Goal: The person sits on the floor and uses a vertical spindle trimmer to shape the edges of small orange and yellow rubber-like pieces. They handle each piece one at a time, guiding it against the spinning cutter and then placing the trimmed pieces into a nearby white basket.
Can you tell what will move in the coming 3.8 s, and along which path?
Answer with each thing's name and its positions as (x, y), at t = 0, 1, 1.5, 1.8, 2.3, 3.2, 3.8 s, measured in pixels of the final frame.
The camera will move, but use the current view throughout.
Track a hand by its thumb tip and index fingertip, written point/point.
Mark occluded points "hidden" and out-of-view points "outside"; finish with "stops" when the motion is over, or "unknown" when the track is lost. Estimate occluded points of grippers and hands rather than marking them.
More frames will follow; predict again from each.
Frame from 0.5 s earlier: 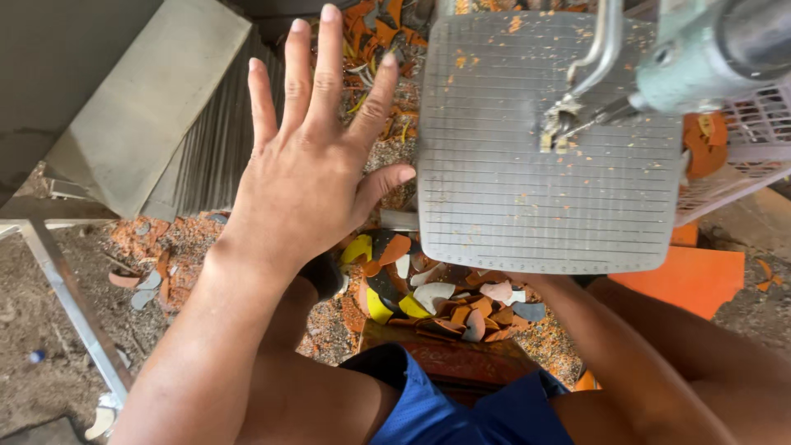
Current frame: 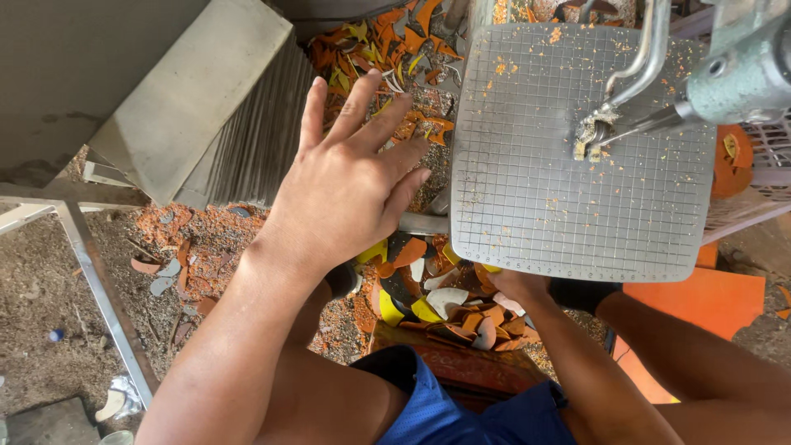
yellow curved rubber piece: (491, 267) (570, 209) (576, 204) (578, 202) (576, 201) (570, 189) (569, 182)
left hand: (421, 177)/(416, 153) (545, 262)/(546, 205) (563, 266)/(551, 205) (563, 263)/(553, 204) (574, 254)/(550, 195) (557, 227)/(547, 177) (551, 222)/(547, 165)
right hand: (484, 276)/(497, 247) (605, 275)/(602, 227) (605, 270)/(606, 237) (607, 264)/(605, 236) (599, 259)/(598, 228) (579, 245)/(586, 214) (571, 236)/(587, 202)

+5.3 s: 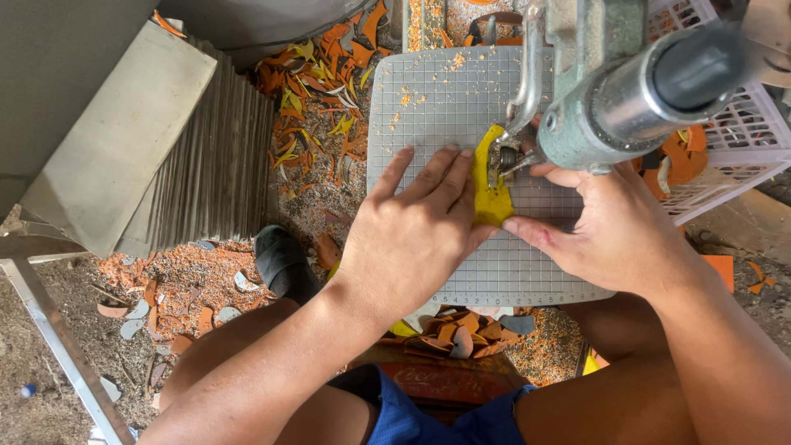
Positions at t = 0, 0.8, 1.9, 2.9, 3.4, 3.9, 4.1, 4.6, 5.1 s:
yellow curved rubber piece: (487, 180) (485, 167) (483, 149) (491, 134) (501, 105) (432, 172) (471, 226) (721, 148) (696, 148)
left hand: (487, 235)/(466, 184) (477, 222)/(465, 169) (475, 198)/(472, 144) (473, 181)/(491, 128) (472, 157)/(484, 138) (383, 207)/(412, 193) (397, 245)/(437, 237) (421, 262)/(418, 239) (394, 274)/(385, 252)
right hand: (510, 234)/(536, 176) (503, 219)/(529, 145) (510, 206)/(526, 143) (515, 201)/(532, 154) (515, 198)/(535, 155) (636, 95)/(669, 56) (506, 264)/(523, 226) (670, 187)/(735, 160) (469, 265)/(482, 233)

